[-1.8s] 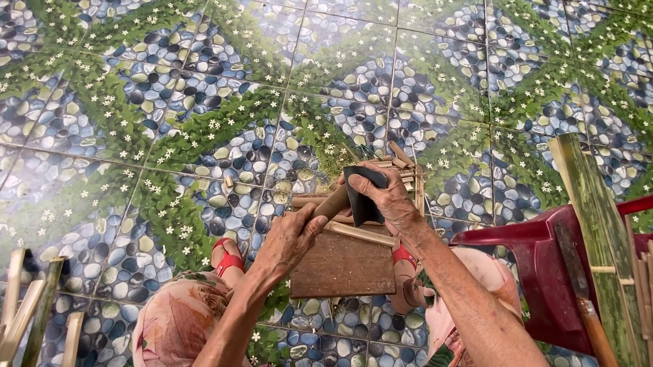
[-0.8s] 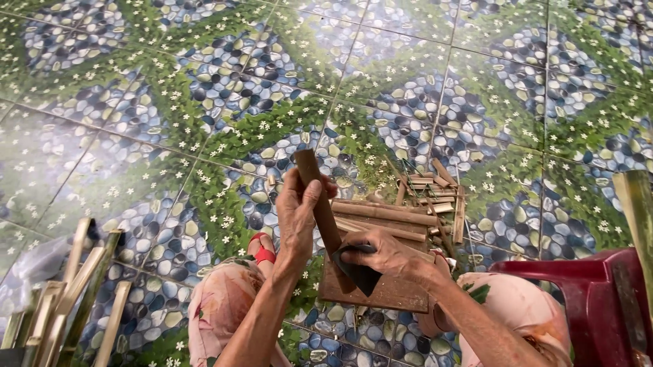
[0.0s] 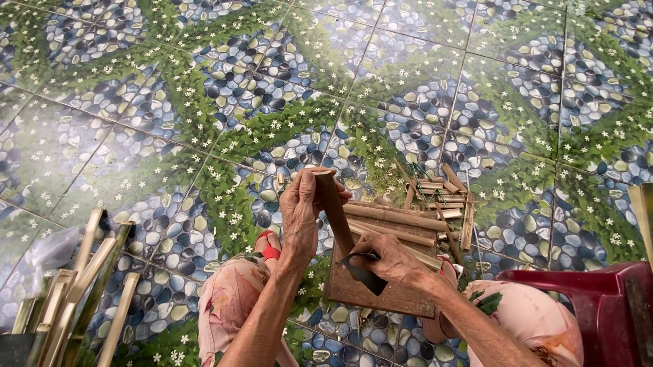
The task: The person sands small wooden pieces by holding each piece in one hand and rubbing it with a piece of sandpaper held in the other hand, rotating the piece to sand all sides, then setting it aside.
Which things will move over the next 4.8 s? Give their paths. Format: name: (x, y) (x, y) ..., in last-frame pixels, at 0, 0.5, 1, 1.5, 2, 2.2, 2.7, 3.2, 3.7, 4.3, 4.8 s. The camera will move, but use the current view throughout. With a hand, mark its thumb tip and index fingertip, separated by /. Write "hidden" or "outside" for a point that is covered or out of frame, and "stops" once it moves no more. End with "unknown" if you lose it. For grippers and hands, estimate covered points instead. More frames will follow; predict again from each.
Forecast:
brown bamboo strip: (337, 219) (347, 218) (350, 217) (356, 214) (341, 177) (361, 186) (370, 220) (365, 223) (350, 228) stops
folded black sandpaper: (365, 273) (367, 260) (368, 257) (379, 240) (419, 208) (418, 211) (395, 221) (422, 208) (396, 237) (355, 282) (360, 281)
left hand: (306, 173)/(329, 174) (311, 175)/(341, 179) (315, 175)/(342, 183) (315, 176)/(342, 181) (279, 178)/(281, 179) (299, 184)/(301, 184) (376, 225)/(370, 194) (373, 217)/(382, 211) (359, 196)/(367, 193) (348, 192)/(358, 185) (342, 190)/(342, 179)
right hand: (352, 261)/(351, 264) (359, 250)/(361, 256) (361, 248)/(363, 254) (372, 241)/(372, 240) (422, 188)/(416, 186) (417, 188)/(408, 183) (391, 209)/(385, 208) (418, 185)/(414, 189) (380, 224)/(375, 225) (340, 277)/(343, 282) (342, 271)/(349, 279)

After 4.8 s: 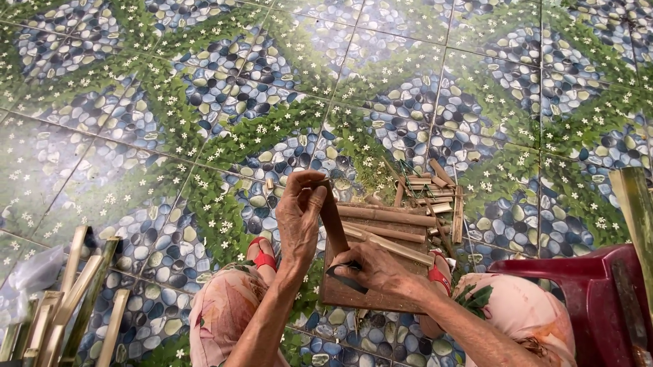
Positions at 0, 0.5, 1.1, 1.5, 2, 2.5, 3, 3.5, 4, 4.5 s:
brown bamboo strip: (334, 226) (331, 227) (338, 215) (338, 239) (345, 233) (327, 242) (331, 250) (332, 225) (324, 235) (358, 244)
folded black sandpaper: (348, 276) (346, 274) (351, 257) (393, 212) (397, 211) (398, 212) (397, 201) (404, 199) (389, 206) (405, 196)
left hand: (323, 187)/(323, 175) (317, 184)/(314, 182) (350, 199)/(332, 186) (345, 200)/(357, 192) (365, 215)/(371, 222) (364, 222)/(363, 221) (370, 231)/(369, 230) (360, 207)/(359, 189) (371, 216)/(362, 194) (377, 226)/(381, 221)
right hand: (329, 267)/(337, 275) (331, 269)/(340, 276) (344, 256)/(352, 263) (376, 195)/(374, 192) (380, 184)/(374, 183) (381, 185)/(380, 192) (385, 184)/(381, 189) (391, 176)/(389, 179) (386, 181)/(377, 184) (397, 178)/(403, 172)

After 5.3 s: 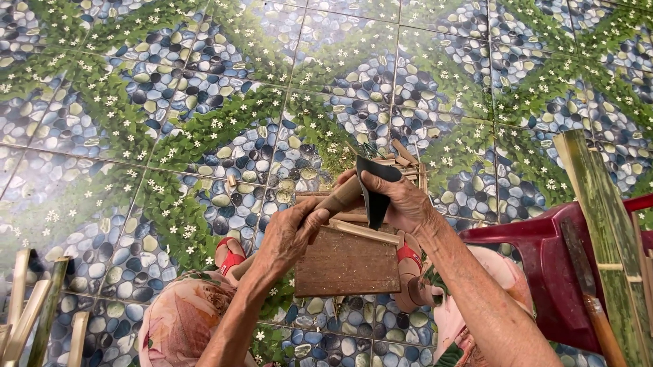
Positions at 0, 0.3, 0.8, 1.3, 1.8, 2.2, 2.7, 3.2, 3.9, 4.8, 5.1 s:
brown bamboo strip: (301, 224) (297, 226) (293, 216) (286, 209) (297, 210) (310, 224) (299, 241) (288, 245) (292, 241) (281, 243) (281, 244)
folded black sandpaper: (375, 191) (375, 196) (364, 188) (335, 251) (369, 191) (366, 204) (360, 198) (357, 196) (360, 204) (356, 198) (357, 199)
left hand: (329, 208)/(323, 230) (324, 213)/(318, 233) (297, 186)/(311, 200) (272, 179)/(279, 167) (303, 191)/(313, 205) (332, 210)/(327, 225) (338, 214)/(333, 222) (335, 213)/(326, 222) (333, 208)/(325, 225) (331, 210)/(318, 217) (332, 213)/(318, 219)
right hand: (362, 170)/(349, 172) (361, 181)/(341, 183) (357, 170)/(349, 169) (313, 238)/(314, 239) (351, 178)/(346, 168) (340, 180)/(330, 172) (343, 180)/(338, 184) (341, 176)/(338, 179) (338, 185)/(333, 182) (333, 177)/(332, 180) (336, 172)/(337, 182)

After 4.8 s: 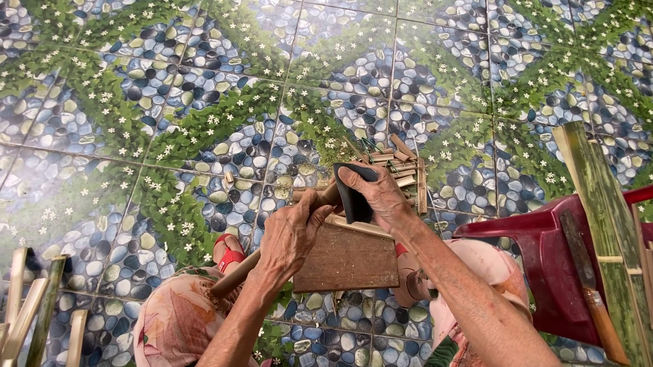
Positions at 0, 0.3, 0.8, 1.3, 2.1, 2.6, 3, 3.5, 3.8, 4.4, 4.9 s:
brown bamboo strip: (281, 238) (280, 238) (298, 242) (309, 244) (310, 233) (312, 232) (306, 233) (302, 247) (298, 241) (302, 233) (303, 236)
folded black sandpaper: (355, 192) (357, 193) (361, 190) (359, 190) (362, 190) (355, 185) (371, 169) (355, 188) (357, 195) (363, 192) (350, 194)
left hand: (330, 204)/(317, 212) (331, 207)/(317, 213) (319, 192)/(323, 203) (327, 201)/(333, 194) (335, 209)/(336, 216) (335, 205)/(332, 210) (332, 203)/(331, 211) (328, 203)/(334, 213) (328, 203)/(328, 215) (330, 214)/(322, 231) (334, 215)/(330, 228)
right hand: (332, 171)/(332, 174) (335, 166)/(336, 176) (348, 164)/(337, 164) (340, 173)/(345, 165) (346, 165)/(343, 171) (338, 163)/(339, 175) (368, 147)/(361, 154) (336, 178)/(338, 172) (340, 185)/(341, 184) (352, 185)/(352, 187) (338, 184)/(339, 193)

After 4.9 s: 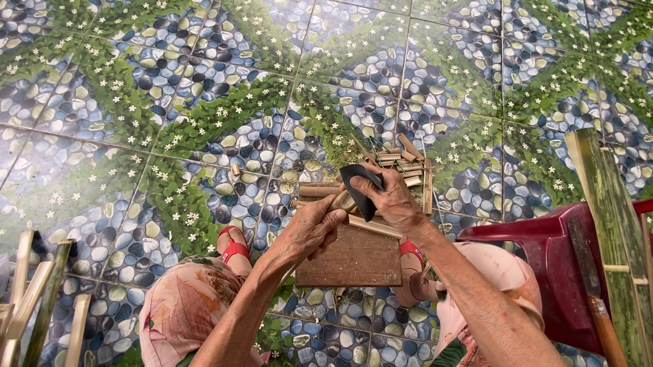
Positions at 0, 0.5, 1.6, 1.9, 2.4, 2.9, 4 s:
brown bamboo strip: (311, 230) (313, 228) (286, 219) (293, 221) (313, 221) (314, 216) (307, 203)
folded black sandpaper: (360, 190) (371, 187) (371, 182) (370, 185) (368, 185) (368, 180) (337, 237)
left hand: (343, 210)/(338, 224) (344, 210)/(337, 225) (328, 194)/(319, 159) (337, 202)/(327, 163) (340, 198)/(337, 200) (341, 197)/(339, 193) (301, 171)/(314, 172)
right hand: (348, 179)/(349, 188) (365, 181)/(360, 176) (357, 164)/(357, 163) (356, 170)/(360, 169) (355, 169)/(358, 171) (355, 160)/(357, 161) (319, 234)/(312, 227)

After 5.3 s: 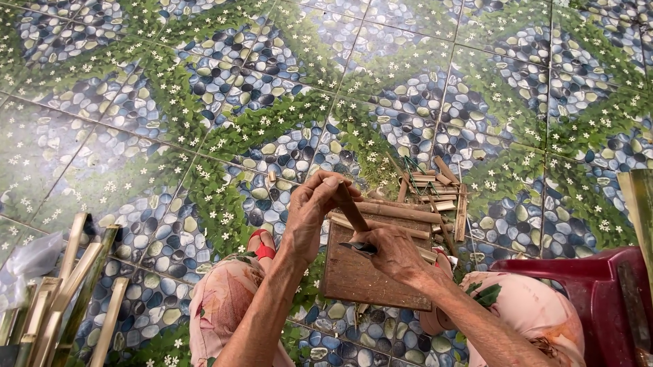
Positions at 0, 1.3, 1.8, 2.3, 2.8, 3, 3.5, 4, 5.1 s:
brown bamboo strip: (350, 212) (351, 216) (350, 217) (349, 218) (348, 218) (346, 217) (343, 191) (333, 224) (334, 192)
folded black sandpaper: (358, 249) (358, 258) (357, 259) (356, 261) (356, 261) (357, 261) (388, 223) (384, 235) (350, 266)
left hand: (331, 178)/(347, 183) (334, 180)/(345, 176) (332, 182)/(343, 176) (331, 182)/(342, 174) (338, 184)/(343, 179) (330, 178)/(336, 178) (280, 172)/(288, 166) (346, 228)/(351, 218) (337, 191)/(338, 178)
right hand: (352, 249)/(354, 252) (351, 258)/(363, 267) (348, 261)/(357, 265) (350, 263)/(355, 265) (351, 265)/(355, 267) (351, 263)/(352, 262) (381, 219)/(379, 218) (375, 228)/(374, 227) (343, 262)/(338, 258)

